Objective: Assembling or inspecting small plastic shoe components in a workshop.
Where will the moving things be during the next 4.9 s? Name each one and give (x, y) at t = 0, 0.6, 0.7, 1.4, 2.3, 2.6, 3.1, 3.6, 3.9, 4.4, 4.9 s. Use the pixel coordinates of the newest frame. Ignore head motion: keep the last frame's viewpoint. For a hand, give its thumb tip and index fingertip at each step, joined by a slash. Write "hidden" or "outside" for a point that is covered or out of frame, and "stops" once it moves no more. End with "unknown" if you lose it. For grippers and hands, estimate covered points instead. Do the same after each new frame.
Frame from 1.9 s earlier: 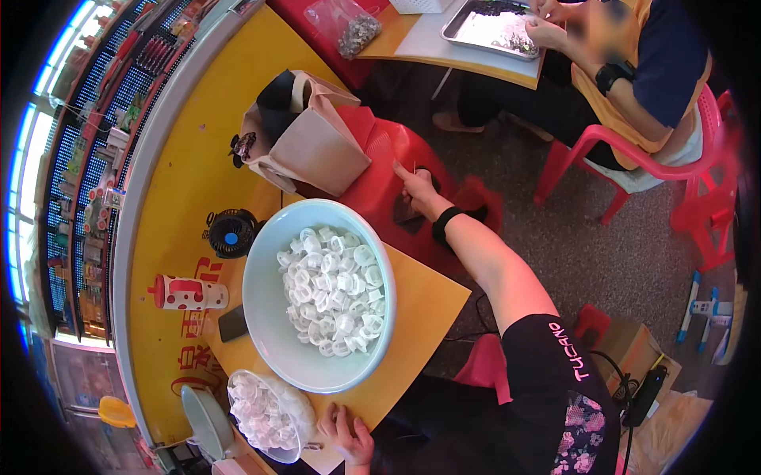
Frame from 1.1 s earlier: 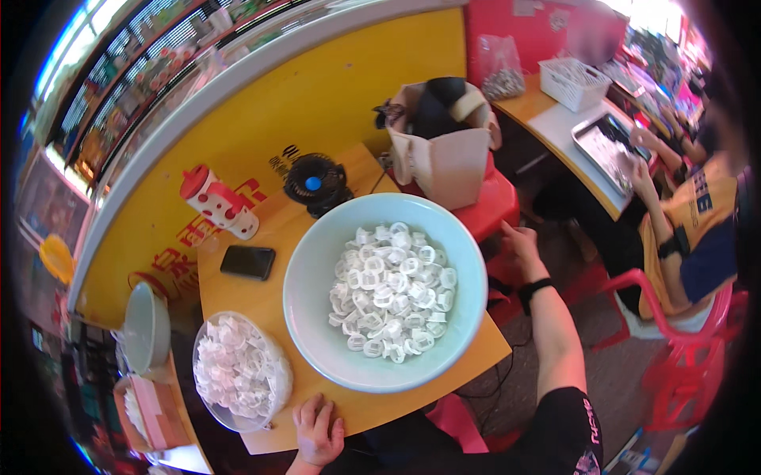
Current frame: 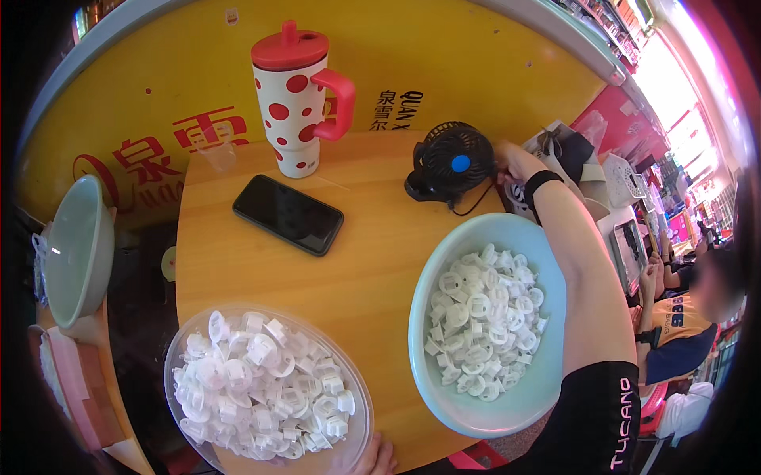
thin metal pick tool: (528, 142) (509, 124) (508, 124) (481, 110) (489, 112) (480, 121) (491, 120) (500, 85) (479, 97) (488, 76) (471, 116)
right hand: (484, 162)/(487, 168) (499, 138)/(504, 139) (499, 136)/(504, 137) (466, 120)/(468, 125) (472, 130)/(472, 134) (469, 129)/(472, 138) (486, 133)/(482, 139) (488, 92)/(484, 90) (490, 100)/(488, 96) (483, 79)/(483, 72) (462, 141)/(450, 116)

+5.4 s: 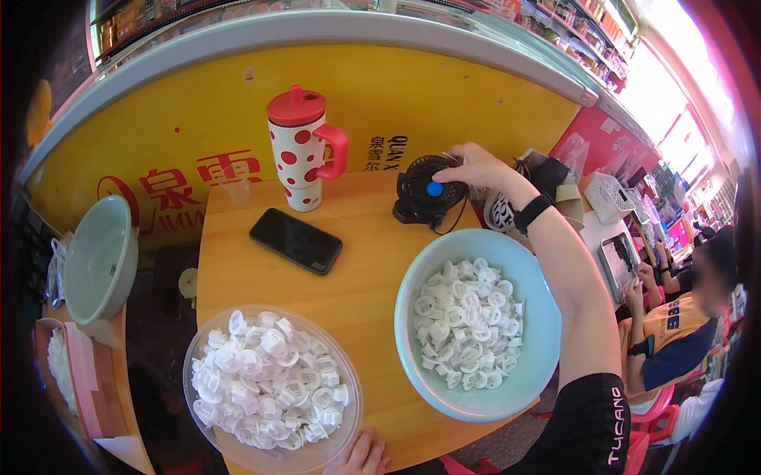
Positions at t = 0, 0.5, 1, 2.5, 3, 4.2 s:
left hand: (383, 460)/(381, 445) (383, 460)/(382, 443) (383, 460)/(381, 443) outside (180, 413)/(184, 404) (212, 298)/(207, 305)
right hand: (436, 178)/(443, 166) (437, 180)/(444, 169) (438, 169)/(448, 154) outside/(399, 465) (402, 435)/(400, 424) (412, 420)/(407, 423)

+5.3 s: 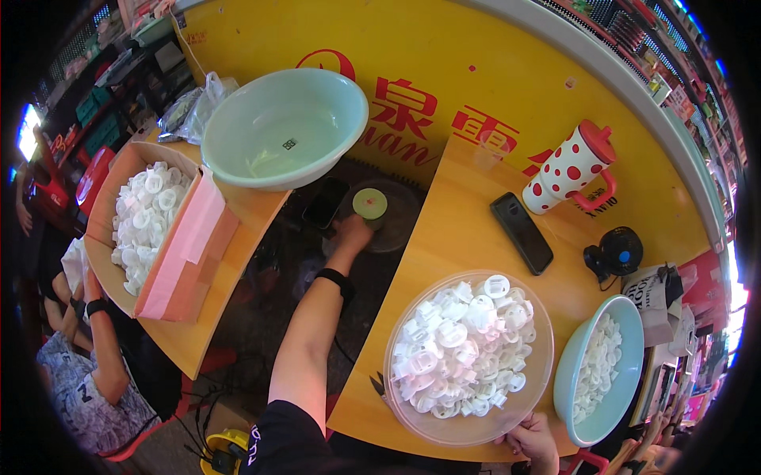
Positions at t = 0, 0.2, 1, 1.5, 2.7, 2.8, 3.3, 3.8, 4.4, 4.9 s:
green lidded mug: (370, 207) (369, 207) (382, 218) (361, 164) (365, 184) stops
empty clear plastic bowl: (383, 216) (383, 216) (383, 216) (383, 216) (359, 229) (349, 220) (374, 229) (526, 242) (587, 409) (634, 452)
thin metal pick tool: hidden hidden hidden hidden (507, 421) (502, 418) (514, 413) (587, 342) (642, 255) (636, 240)
left hand: (364, 227)/(359, 224) (364, 229)/(362, 228) (377, 242)/(370, 238) (353, 183)/(345, 183) (364, 223)/(353, 231) (351, 227)/(348, 228) (365, 223)/(362, 228) (400, 257)/(387, 263) (423, 447)/(418, 444) outside

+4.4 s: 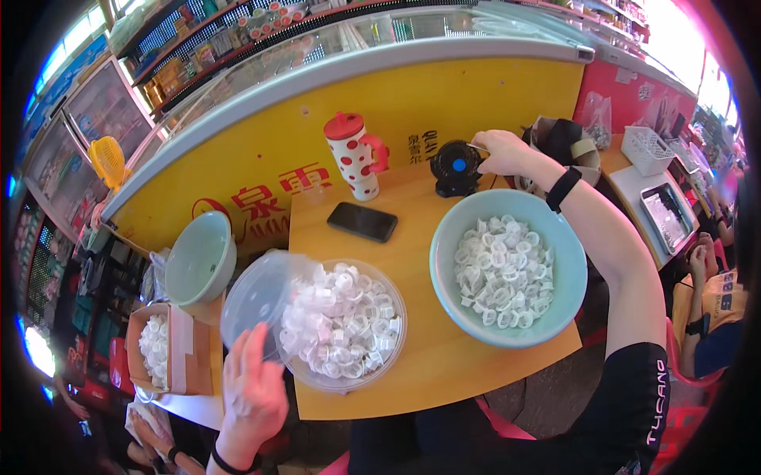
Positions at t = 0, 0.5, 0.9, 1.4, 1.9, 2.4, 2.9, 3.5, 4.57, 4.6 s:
small black desk fan: (457, 167) (454, 165) (449, 169) (480, 122) (462, 142) (449, 162) stops
empty clear plastic bowl: (271, 304) (294, 320) (400, 166) (418, 159) (437, 177) (439, 187) (435, 190) stops
thin metal pick tool: (476, 146) (469, 139) (454, 142) (509, 107) (482, 113) (472, 123) (461, 134) (464, 134) (476, 133) (477, 131)
left hand: (278, 375)/(272, 372) (269, 399)/(266, 397) (386, 242)/(381, 230) (414, 215)/(416, 200) (434, 213)/(436, 206) (409, 220)/(419, 209) (411, 232)/(423, 210) (402, 222)/(402, 209) (316, 410)/(321, 380) (316, 410)/(320, 381)
right hand: (482, 171)/(477, 149) (474, 162)/(466, 136) (459, 170)/(452, 146) (490, 122)/(492, 111) (473, 138)/(467, 119) (456, 153)/(450, 134) (455, 154)/(449, 136) (466, 158)/(458, 137) (466, 159)/(466, 126) (467, 155)/(469, 121)

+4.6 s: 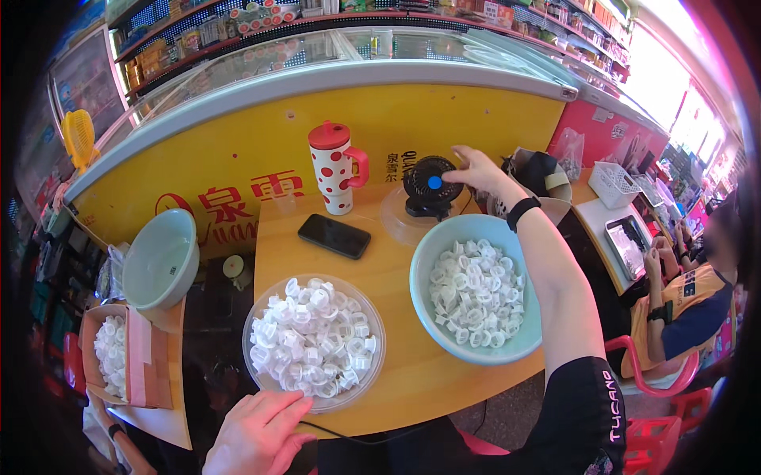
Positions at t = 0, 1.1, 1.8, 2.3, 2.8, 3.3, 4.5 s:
small black desk fan: (432, 185) (427, 207) (431, 186) (428, 189) (427, 190) (428, 187) (423, 201)
thin metal pick tool: (459, 158) hidden hidden (452, 182) hidden hidden (409, 441)
left hand: (302, 437)/(308, 407) (373, 434)/(374, 424) (376, 425)/(376, 411) (377, 424)/(377, 412) (376, 423)/(377, 412) (376, 420)/(378, 409) (320, 362)/(325, 352)
right hand: (447, 181)/(451, 148) (476, 323)/(475, 291) (446, 201)/(443, 161) (441, 205)/(441, 169) (440, 206)/(440, 168) (440, 180)/(441, 165) (427, 444)/(416, 434)

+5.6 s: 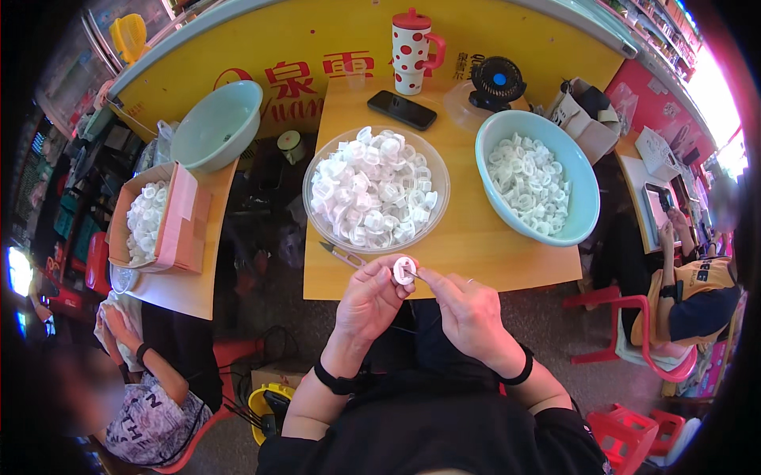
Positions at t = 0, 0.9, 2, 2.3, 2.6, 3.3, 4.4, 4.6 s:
white round plastic component: (404, 270) (409, 276) (411, 279) (411, 279) (408, 280) (409, 282) (406, 296) (404, 292)
thin metal pick tool: (415, 274) (420, 276) (419, 287) (421, 284) (419, 286) (424, 283) (418, 298) (419, 289)
left hand: (388, 269)/(403, 256) (393, 278)/(409, 258) (398, 284)/(408, 262) (399, 284)/(412, 262) (400, 286)/(409, 264) (397, 280)/(410, 262) (401, 299)/(413, 283) (397, 295)/(410, 277)
right hand: (440, 299)/(426, 272) (442, 303)/(435, 274) (436, 317)/(430, 286) (442, 310)/(435, 281) (440, 310)/(433, 283) (450, 306)/(440, 283) (438, 311)/(441, 305) (446, 308)/(440, 298)

